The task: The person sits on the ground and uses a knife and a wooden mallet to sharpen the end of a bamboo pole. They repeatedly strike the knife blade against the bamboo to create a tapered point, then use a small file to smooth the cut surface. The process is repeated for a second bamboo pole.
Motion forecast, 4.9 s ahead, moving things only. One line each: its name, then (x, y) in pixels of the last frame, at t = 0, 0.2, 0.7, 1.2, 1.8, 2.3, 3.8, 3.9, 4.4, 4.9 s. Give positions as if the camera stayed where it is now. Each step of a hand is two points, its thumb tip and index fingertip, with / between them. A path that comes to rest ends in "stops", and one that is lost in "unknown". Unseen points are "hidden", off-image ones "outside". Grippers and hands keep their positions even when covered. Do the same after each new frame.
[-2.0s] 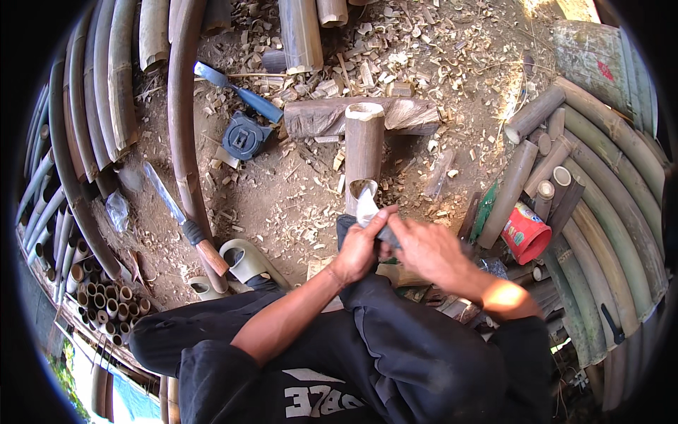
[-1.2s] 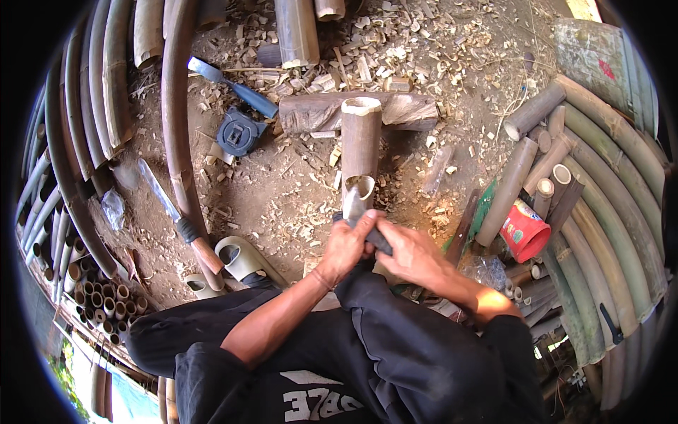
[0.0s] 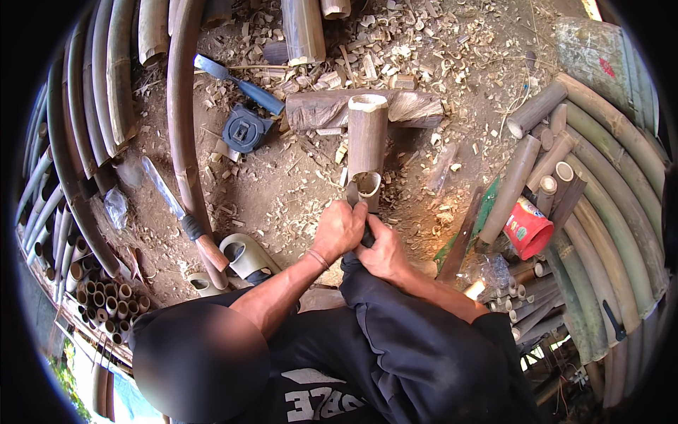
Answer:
curved carving knife with dark wooden handle: (363, 225) (364, 223) (407, 189) (401, 211) (394, 195) (326, 221) (323, 207) (315, 217) (366, 227) (351, 236)
left hand: (366, 208)/(355, 220) (368, 205)/(352, 217) (373, 182)/(395, 187) (396, 190)/(390, 216) (388, 213)/(404, 207) (318, 252)/(305, 236) (291, 207)/(294, 202) (287, 229)/(294, 215) (350, 259)/(346, 229) (321, 260)/(322, 245)
right hand: (355, 242)/(360, 219) (357, 240)/(362, 213) (402, 206)/(402, 201) (405, 221)/(405, 204) (394, 196)/(406, 194) (331, 203)/(321, 222) (353, 207)/(336, 210) (343, 211)/(327, 213) (363, 214)/(355, 220) (357, 224)/(346, 226)

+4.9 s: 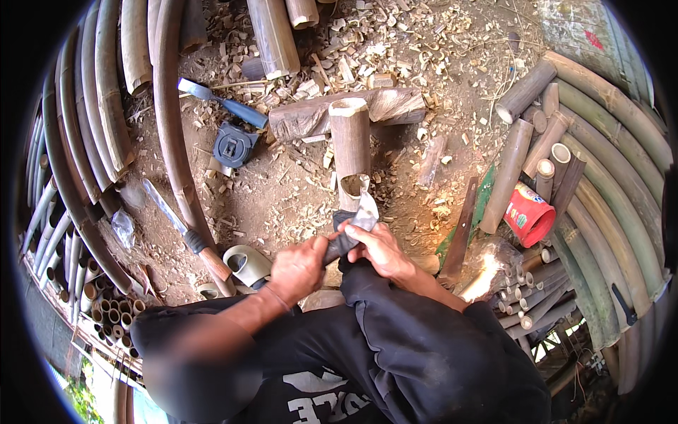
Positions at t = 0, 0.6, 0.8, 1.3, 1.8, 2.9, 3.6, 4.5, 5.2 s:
curved carving knife with dark wooden handle: (345, 237) (327, 232) (357, 232) (319, 225) (336, 234) (323, 208) (316, 205) (395, 221) (362, 223)
left hand: (318, 263)/(318, 248) (304, 255)/(306, 240) (354, 264)/(346, 244) (288, 237)/(293, 226) (305, 243)/(309, 236) (304, 219)/(292, 215) (294, 210)/(288, 203) (414, 253)/(406, 218) (361, 215)/(353, 222)
right hand: (350, 225)/(341, 228) (341, 217)/(331, 226) (352, 216)/(352, 226) (337, 219)/(319, 219) (354, 225)/(338, 222) (333, 199)/(322, 197) (344, 202)/(323, 200) (407, 234)/(401, 206) (352, 233)/(358, 222)

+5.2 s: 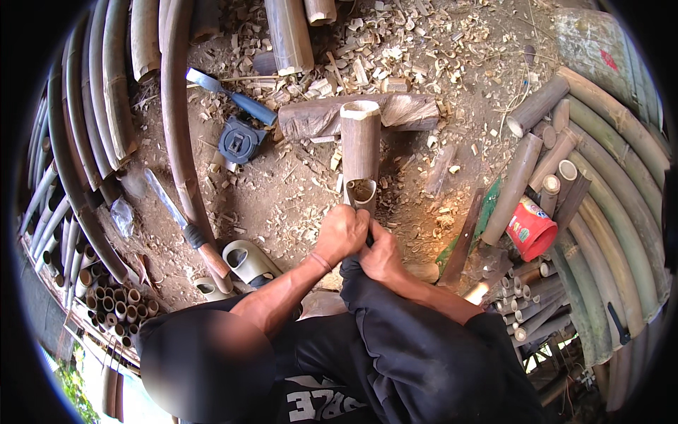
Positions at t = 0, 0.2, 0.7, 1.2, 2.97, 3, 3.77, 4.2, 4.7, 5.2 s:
curved carving knife with dark wooden handle: (366, 228) (368, 231) (400, 173) (420, 235) (396, 280) (389, 278) (374, 280) (383, 261) (368, 284) (364, 259)
left hand: (365, 219)/(356, 225) (367, 214)/(358, 223) (358, 186)/(383, 199) (414, 280)/(404, 237) (373, 212)/(354, 172) (373, 213)/(354, 173) (370, 212)/(356, 172) (381, 196)/(359, 174) (362, 214)/(354, 177) (362, 199)/(354, 174)
right hand: (355, 237)/(362, 226) (361, 238)/(366, 217) (386, 199)/(391, 194) (417, 207)/(405, 217) (380, 260)/(388, 253) (376, 266)/(383, 258) (365, 276)/(361, 268) (376, 257)/(373, 250) (367, 276)/(358, 266) (364, 254)/(358, 249)

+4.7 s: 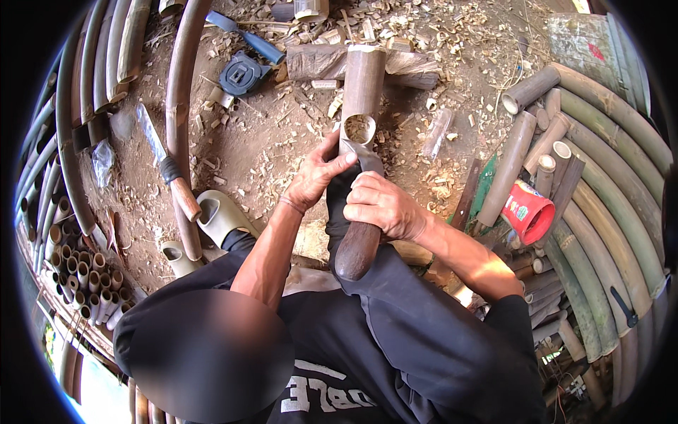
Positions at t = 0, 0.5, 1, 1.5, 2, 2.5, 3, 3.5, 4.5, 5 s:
curved carving knife with dark wooden handle: (366, 210) (360, 195) (419, 110) (395, 79) (428, 124) (419, 143) (429, 149) stops
long brown bamboo pole: (178, 90) (178, 90) (178, 90) (178, 90) (205, 60) (207, 54) hidden outside (549, 248) (538, 236)
left hand: (357, 158)/(349, 132) (357, 147)/(349, 131) (365, 142)/(350, 138) (364, 136)/(342, 149) (186, 184)/(171, 184) (201, 114)/(183, 109) unknown
right hand: (359, 229)/(349, 215) (355, 212)/(349, 204) (404, 96)/(406, 101) (375, 66)/(382, 71) (434, 145)/(443, 111) (431, 168)/(440, 138) (404, 248)/(411, 227) (441, 273)/(454, 258) unknown

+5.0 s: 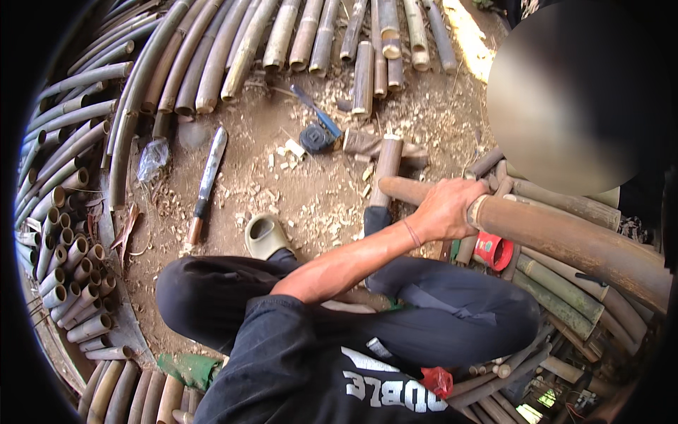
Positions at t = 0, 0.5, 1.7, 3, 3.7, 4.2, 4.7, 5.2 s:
curved carving knife with dark wooden handle: (420, 203) (420, 203) (420, 203) (420, 203) (420, 203) (414, 210) (425, 220) (431, 200)
short bamboo tube with round side hole: (387, 170) (387, 170) (379, 177) (360, 171) stops
long brown bamboo pole: (493, 214) (486, 189) (251, 165) (260, 149) stops
short tan bamboo tube: (363, 78) (363, 78) (361, 74) (446, 179) (382, 183) stops
left hand: (477, 225)/(482, 197) (457, 198)/(453, 163) (361, 109)/(338, 105) (360, 190)/(343, 179) (372, 215)/(336, 187) stops

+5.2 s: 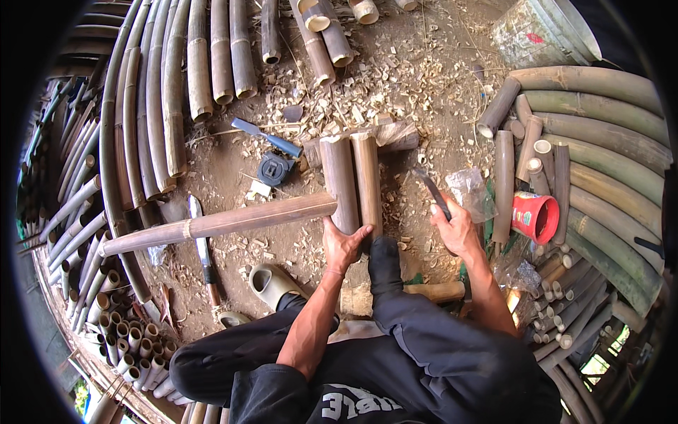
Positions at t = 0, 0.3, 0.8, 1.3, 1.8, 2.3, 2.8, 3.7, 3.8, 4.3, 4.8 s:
curved carving knife with dark wooden handle: (436, 195) (403, 203) (396, 198) (440, 180) (418, 183) (425, 203) stops
short bamboo tube with round side hole: (340, 184) (342, 185) (340, 185) (342, 184) (336, 165) hidden hidden hidden hidden hidden hidden
long brown bamboo pole: (217, 224) (219, 222) (218, 223) (213, 224) (181, 223) (70, 310) (128, 361) (181, 312) (186, 326) (271, 400) (272, 368)
machete with long blade and wooden handle: (203, 252) (203, 252) (203, 252) (203, 252) (203, 252) (203, 252) (218, 247) (593, 251) (574, 254) (578, 270) (548, 247)
left hand: (373, 227)/(329, 210) (375, 226)/(329, 210) (374, 227)/(328, 210) (357, 227)/(328, 219) (217, 224)/(197, 211) (39, 288)/(40, 285) (107, 392)/(98, 382) (90, 395)/(73, 372) (111, 414)/(89, 375) outside outside
right hand: (434, 207)/(434, 190) (400, 207)/(399, 199) (392, 203)/(392, 194) (444, 195)/(442, 172) (427, 200)/(432, 172) (276, 225)/(244, 215) (221, 286)/(214, 268) (587, 274)/(596, 253) (569, 282)/(574, 267) (572, 300)/(581, 283) (538, 282)/(539, 262)

